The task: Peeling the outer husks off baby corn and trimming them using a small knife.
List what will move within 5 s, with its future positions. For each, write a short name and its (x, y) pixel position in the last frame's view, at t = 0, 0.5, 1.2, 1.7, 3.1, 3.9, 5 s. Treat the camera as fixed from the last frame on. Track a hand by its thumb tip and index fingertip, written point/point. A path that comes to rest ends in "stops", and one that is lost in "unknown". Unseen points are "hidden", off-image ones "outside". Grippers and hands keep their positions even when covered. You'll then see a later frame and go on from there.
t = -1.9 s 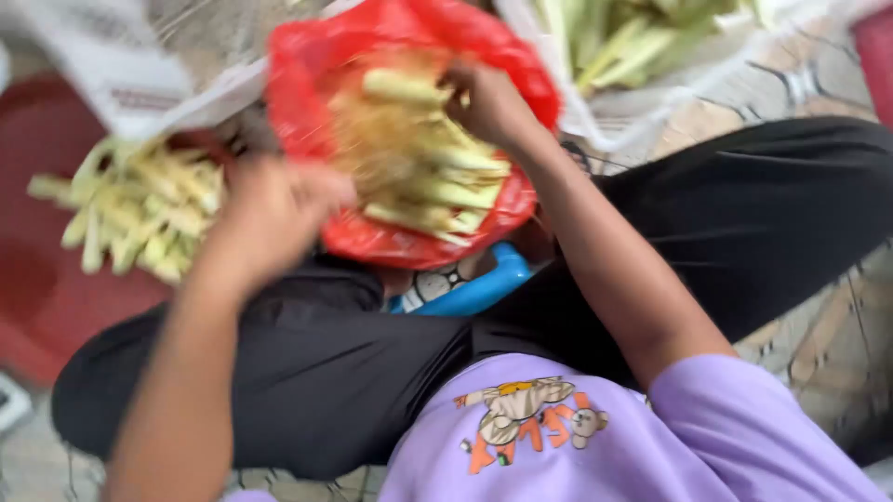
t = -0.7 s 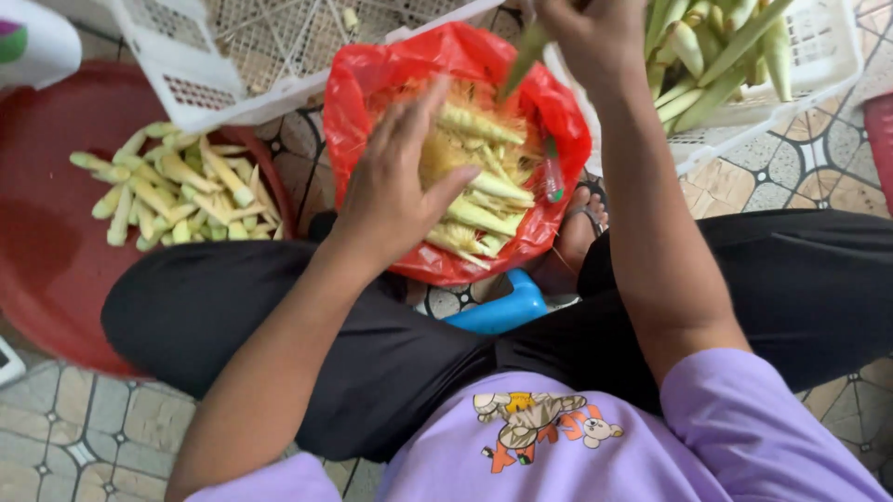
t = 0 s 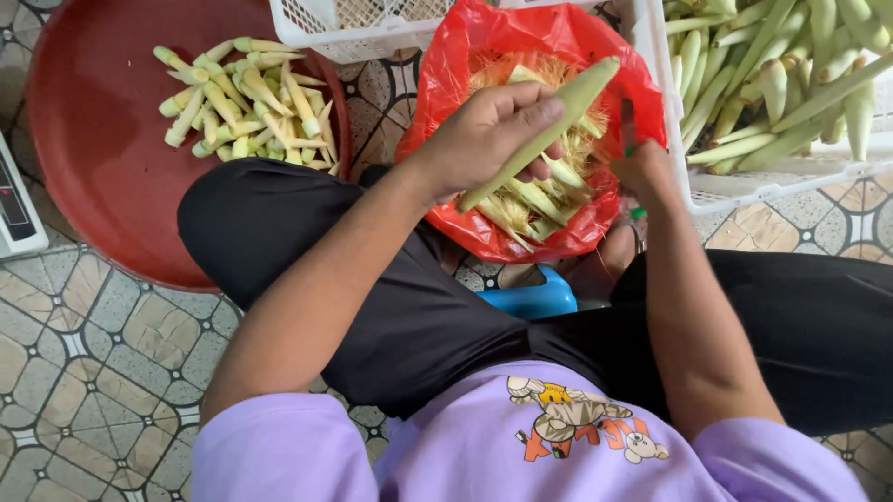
baby corn ear: (541, 132) (524, 112) (529, 99) (529, 110) (519, 94) (523, 86) (528, 82)
utility knife with clear and green handle: (631, 160) (624, 206) (597, 171) (587, 163) (570, 179) (581, 166) (573, 166)
left hand: (557, 108)/(576, 117) (553, 127)/(537, 111) (543, 113)/(546, 66) (538, 127)/(545, 84) (520, 93)/(489, 116) (550, 87)/(537, 48) (530, 96)/(533, 67)
right hand: (627, 174)/(623, 171) (615, 199)/(628, 85) (589, 131)/(580, 79) (575, 116)/(574, 103) (562, 139)/(567, 80) (576, 121)/(585, 61) (570, 124)/(590, 60)

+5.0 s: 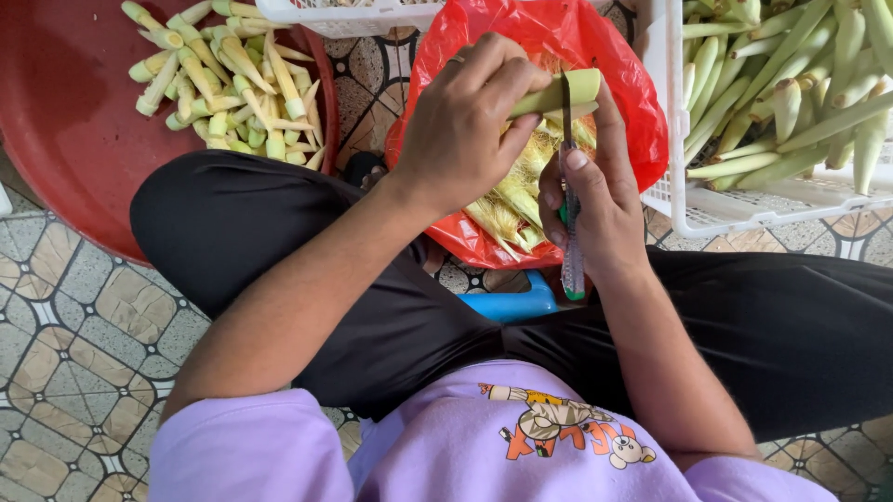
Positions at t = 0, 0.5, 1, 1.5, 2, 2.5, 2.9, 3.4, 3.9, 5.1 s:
baby corn ear: (530, 100) (515, 89) (522, 95) (508, 58) (526, 85) (520, 52) (525, 53) (547, 94) (537, 103) (501, 88)
utility knife with clear and green handle: (569, 198) (566, 201) (567, 207) (522, 249) (592, 204) (548, 234) (602, 193) hidden hidden hidden
left hand: (531, 114)/(537, 86) (534, 101)/(536, 72) (532, 94)/(528, 66) (505, 29)/outside (537, 91)/(538, 51) (525, 69)/(530, 24) (520, 65)/(527, 24) (550, 100)/(550, 64) (548, 116)/(539, 84) (493, 52)/(494, 29)
right hand: (571, 153)/(600, 81) (561, 157)/(582, 83) (570, 151)/(567, 84) (498, 196)/(491, 164) (591, 144)/(575, 74) (527, 182)/(519, 131) (598, 148)/(601, 153) (548, 128)/(557, 101) (533, 115)/(558, 120) (531, 132)/(531, 119)

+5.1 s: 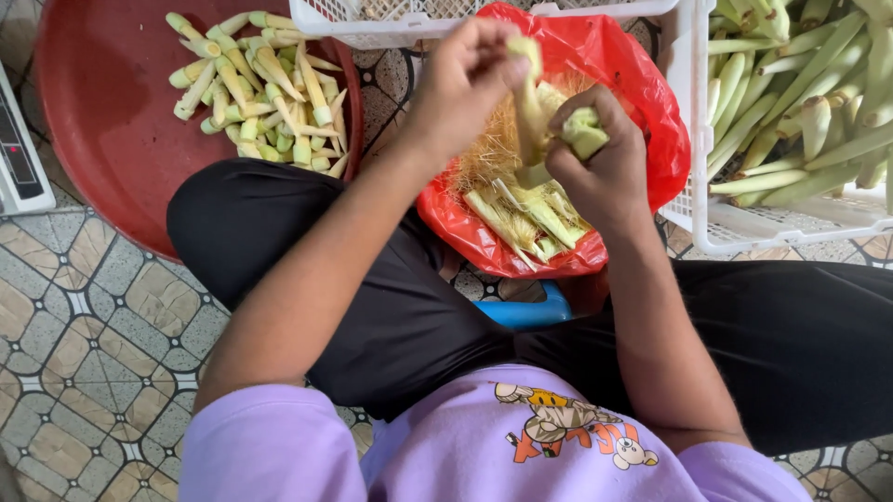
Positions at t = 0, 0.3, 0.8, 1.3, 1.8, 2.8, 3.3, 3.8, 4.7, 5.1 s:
baby corn ear: (529, 105) (494, 69) (552, 118) (553, 134) (557, 149) (582, 124) (602, 112) (577, 129) (579, 133) (585, 141)
pale green rolled corn husk: (576, 139) (554, 163) (524, 153) stops
small ring of corn husk: hidden hidden hidden hidden hidden hidden hidden hidden (548, 97) (485, 7)
left hand: (522, 69)/(523, 48) (481, 15)/(478, 21) (578, 105)/(563, 53) (538, 165)/(522, 165) (503, 102)/(484, 120) (563, 136)/(523, 170) (572, 170)/(583, 127) (507, 59)/(481, 101) (551, 90)/(525, 100) (461, 4)/(469, 23)
right hand: (556, 147)/(557, 134) (548, 187)/(542, 171) (556, 112)/(550, 104) (557, 120)/(570, 112) (586, 130)/(573, 122) (587, 108)/(580, 107) (614, 100)/(603, 65) (562, 146)/(577, 124) (557, 136)/(573, 123) (588, 135)/(562, 155)

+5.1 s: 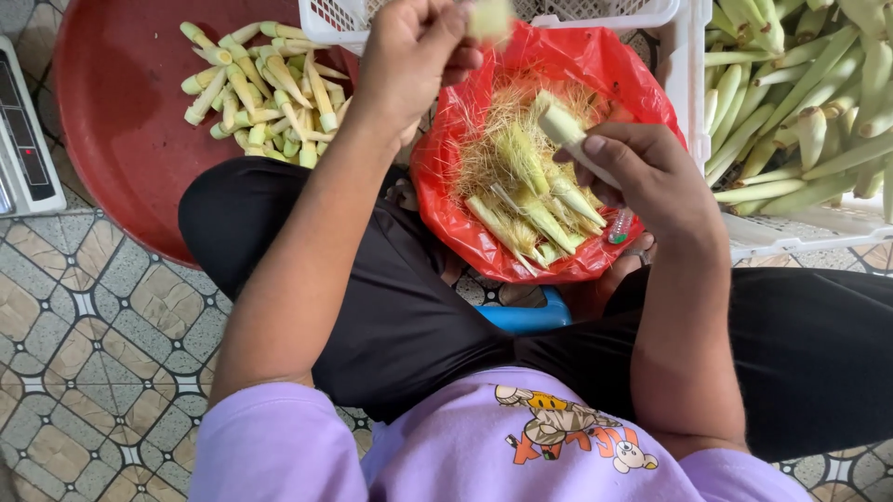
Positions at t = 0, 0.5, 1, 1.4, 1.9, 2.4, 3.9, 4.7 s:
baby corn ear: (583, 145) (593, 113) (584, 112) (604, 99) (679, 72) (509, 127) (273, 85) (273, 85)
small ring of corn husk: (488, 20) (490, 233) stops
left hand: (465, 15)/(472, 34) (585, 163)/(584, 90) (536, 91)/(554, 94) (578, 178)/(587, 149) (552, 174)/(519, 200) (484, 156)/(457, 58) (536, 163)/(540, 187) (660, 159)/(644, 130)
right hand: (587, 142)/(562, 161) (604, 122)/(594, 100) (571, 129)/(599, 75) (590, 117)/(602, 103) (665, 81)/(676, 73) (500, 156)/(492, 143) (797, 138)/(806, 117) (670, 141)/(701, 89)

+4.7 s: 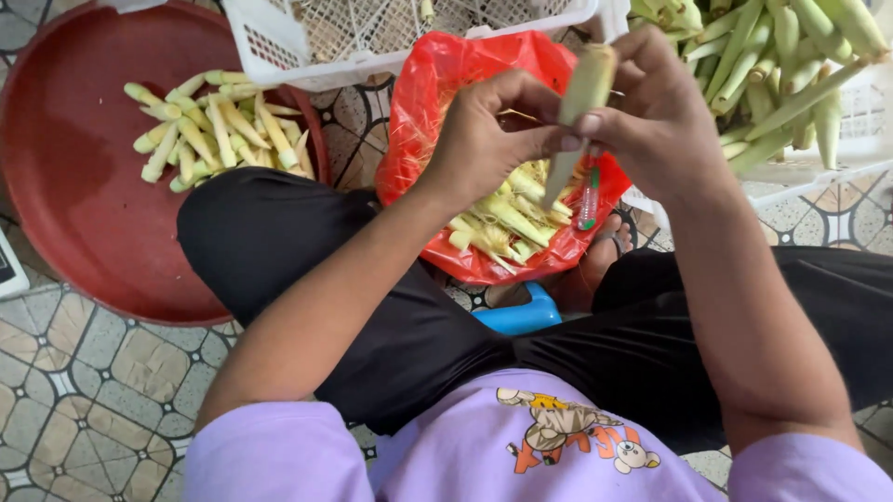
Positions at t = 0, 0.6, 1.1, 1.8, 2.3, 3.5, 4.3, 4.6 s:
utility knife with clear and green handle: (589, 195) (589, 195) (589, 195) (589, 195) (589, 195) (600, 233) (580, 204) (576, 198)
thick baby corn ear: (579, 123) (586, 161) (588, 137) (604, 157) (541, 159) (503, 130) stops
broad whitish husk leaf: hidden hidden (564, 129) (502, 151) (454, 210) stops
left hand: (579, 143)/(561, 118) (582, 146)/(573, 143) (569, 108)/(559, 118) (490, 106)/(492, 123) (543, 182)/(540, 163) (530, 137)/(526, 109) stops
right hand: (586, 124)/(605, 73) (591, 183)/(612, 117) (623, 99)/(577, 77) (617, 115)/(620, 92) (594, 125)/(574, 139) (572, 184)/(585, 106) (554, 171)/(551, 108) (548, 160)/(544, 118)

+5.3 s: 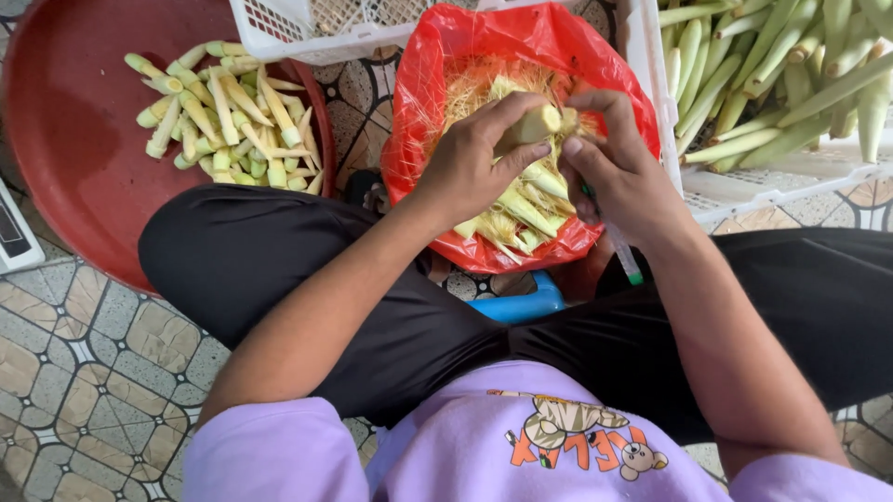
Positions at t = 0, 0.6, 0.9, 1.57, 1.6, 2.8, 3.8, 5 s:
utility knife with clear and green handle: (607, 220) (592, 202) (585, 205) (578, 217) (579, 217) (591, 190) (575, 179) (565, 183)
thick baby corn ear: (516, 134) (508, 116) (510, 116) (508, 110) (511, 108) (526, 82) (513, 72) (500, 67)
left hand: (548, 148)/(545, 106) (530, 138)/(535, 106) (526, 127)/(530, 78) (517, 117)/(498, 124) (520, 116)/(500, 117) (532, 99)/(543, 54) (525, 86)/(534, 41) (496, 56)/(497, 11)
right hand: (570, 142)/(568, 115) (583, 156)/(559, 94) (575, 160)/(565, 90) (565, 149)/(569, 86) (567, 148)/(572, 87) (585, 125)/(596, 47) (574, 119)/(587, 36) (554, 111)/(539, 46)

